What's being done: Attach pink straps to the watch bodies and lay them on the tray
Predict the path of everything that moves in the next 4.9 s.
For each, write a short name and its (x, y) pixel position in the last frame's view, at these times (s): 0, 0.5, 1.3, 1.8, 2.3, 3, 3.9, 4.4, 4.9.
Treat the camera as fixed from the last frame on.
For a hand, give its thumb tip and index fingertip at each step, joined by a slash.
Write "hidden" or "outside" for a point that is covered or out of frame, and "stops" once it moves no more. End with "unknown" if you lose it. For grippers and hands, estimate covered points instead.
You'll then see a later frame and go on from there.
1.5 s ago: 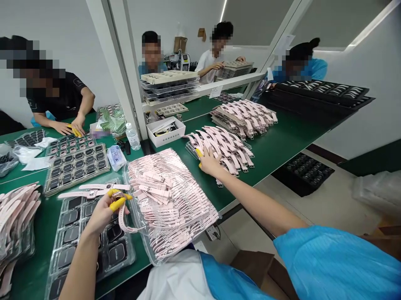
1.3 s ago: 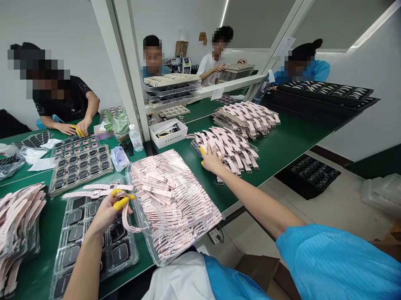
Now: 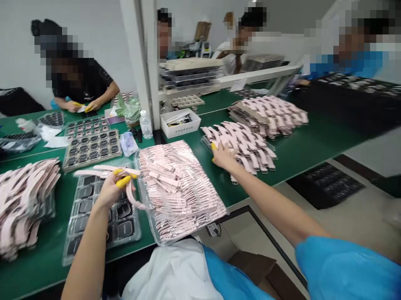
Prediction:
clear tray stack of pink watches: (239, 148) (217, 149) stops
watch with pink straps: (124, 177) (108, 176) (108, 180) (132, 180) (124, 177) (129, 178) (131, 184) stops
right hand: (213, 159)/(213, 146) (129, 188)/(127, 183) (135, 178)/(142, 185) (130, 180)/(137, 185) (131, 179)/(134, 183) (132, 178)/(137, 182) (134, 182)/(139, 183) stops

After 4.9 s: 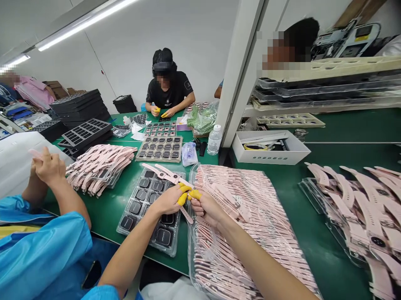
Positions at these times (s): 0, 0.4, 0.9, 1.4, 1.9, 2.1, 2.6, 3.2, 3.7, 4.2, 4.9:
watch with pink straps: (185, 195) (186, 194) (185, 193) (171, 183) (173, 178) stops
square watch body: hidden hidden hidden hidden hidden hidden (173, 188) (186, 190) (189, 193) (190, 196) (188, 198)
pair of pink strap halves: hidden hidden hidden hidden (221, 192) (221, 192) (207, 190) (193, 200) (195, 203) (199, 206) (196, 207)
left hand: (185, 196)/(194, 191) (185, 199)/(192, 195) (185, 196)/(194, 189) (158, 180)/(161, 180) (145, 171)/(146, 170) (144, 168)/(145, 167) (172, 195)/(173, 192) (188, 195)/(193, 188) (185, 197)/(197, 190) (190, 201)/(198, 190) (189, 202)/(195, 195)
right hand: (188, 194)/(193, 197) (187, 195)/(191, 198) (187, 190)/(190, 197) (192, 191)/(195, 195) (219, 188)/(224, 192) (218, 188)/(224, 190) (199, 183)/(201, 190) (189, 188)/(191, 199) (188, 197)/(191, 202) (191, 195)/(196, 200) (188, 198)/(193, 201)

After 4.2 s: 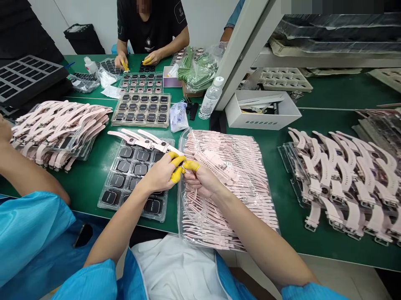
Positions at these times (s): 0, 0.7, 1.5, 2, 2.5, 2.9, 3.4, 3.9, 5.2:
square watch body: (180, 166) (177, 167) (178, 168) (173, 158) (165, 153) (147, 142) (175, 158) (178, 158) (160, 153)
pair of pink strap halves: (189, 176) (186, 176) (187, 176) (189, 176) (182, 170) (163, 156) (180, 174) (181, 172) (171, 159)
left hand: (180, 171)/(188, 159) (178, 172)/(184, 164) (177, 172)/(185, 163) (177, 162)/(177, 156) (172, 154)/(167, 150) (153, 142)/(147, 141) (175, 163)/(184, 153) (175, 163)/(186, 152) (153, 157)/(163, 143)
right hand: (182, 165)/(186, 169) (178, 168)/(182, 171) (180, 168)/(185, 170) (182, 154)/(180, 166) (180, 156)/(174, 171) (173, 163)/(175, 175) (177, 163)/(181, 167) (181, 161)/(184, 165) (174, 165)/(176, 168)

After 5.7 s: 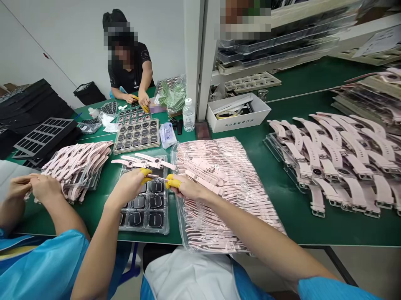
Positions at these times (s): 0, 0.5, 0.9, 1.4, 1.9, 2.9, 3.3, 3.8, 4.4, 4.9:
square watch body: hidden hidden hidden (141, 177) (166, 169) (167, 173) (168, 178) (170, 179) (157, 175) (159, 172)
pair of pink strap halves: hidden hidden hidden (197, 166) (176, 186) (174, 182) (176, 184) (175, 186) (174, 189) (170, 189)
left hand: (141, 179)/(150, 175) (135, 172)/(141, 170) (144, 169)/(144, 169) (143, 177)/(141, 177) (166, 175)/(169, 165) (165, 177)/(172, 166) (169, 182)/(175, 172) (171, 184)/(175, 175) (159, 174)/(160, 171) (163, 173)/(165, 165)
right hand: (168, 184)/(169, 189) (170, 178)/(167, 174) (173, 175)/(172, 174) (196, 160)/(195, 160) (166, 176)/(168, 179) (169, 175)/(173, 178) (168, 177)/(175, 181) (166, 180)/(178, 186) (166, 178)/(169, 189) (164, 180)/(171, 185)

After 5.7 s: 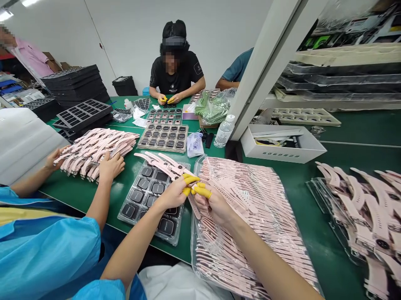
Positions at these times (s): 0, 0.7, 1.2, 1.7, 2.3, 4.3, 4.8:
square watch body: (191, 185) (191, 185) (193, 184) (193, 185) (191, 183) (160, 172) (163, 174)
pair of pink strap halves: (195, 205) (195, 204) (197, 203) (197, 203) (196, 204) (171, 179) (175, 182)
left hand: (189, 189)/(201, 180) (188, 189)/(202, 181) (192, 188)/(202, 179) (192, 187)/(201, 181) (191, 187)/(198, 176) (150, 171)/(147, 166) (151, 171)/(148, 169)
right hand: (194, 187)/(195, 191) (193, 187)/(195, 193) (197, 185)/(199, 190) (197, 186)/(199, 189) (193, 183)/(196, 189) (234, 183)/(235, 186) (231, 186)/(234, 186)

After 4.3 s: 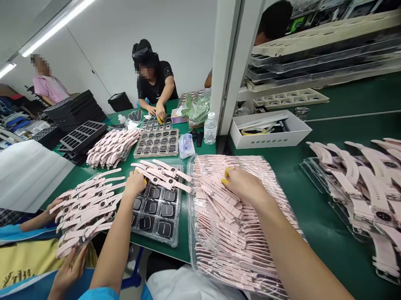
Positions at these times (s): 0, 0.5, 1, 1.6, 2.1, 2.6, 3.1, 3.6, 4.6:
square watch body: hidden hidden hidden (143, 178) (135, 175) (173, 164) (183, 170) (186, 175) (189, 178)
pair of pink strap halves: hidden hidden (228, 177) (227, 159) (212, 170) (196, 177) (209, 191) (194, 188) (196, 187)
left hand: (147, 179)/(144, 175) (148, 179)/(146, 178) (147, 183)/(146, 181) (143, 178)/(145, 177) (145, 174)/(143, 173) (181, 165)/(175, 163) (187, 175)/(190, 167) (182, 171)/(191, 172) (187, 182)/(196, 172)
right hand: (225, 178)/(227, 181) (224, 182)/(227, 182) (226, 177)/(229, 178) (218, 162)/(224, 157) (205, 170)/(211, 161) (199, 172)/(201, 166) (200, 170)/(197, 169) (191, 178)/(191, 185) (191, 176)/(196, 182)

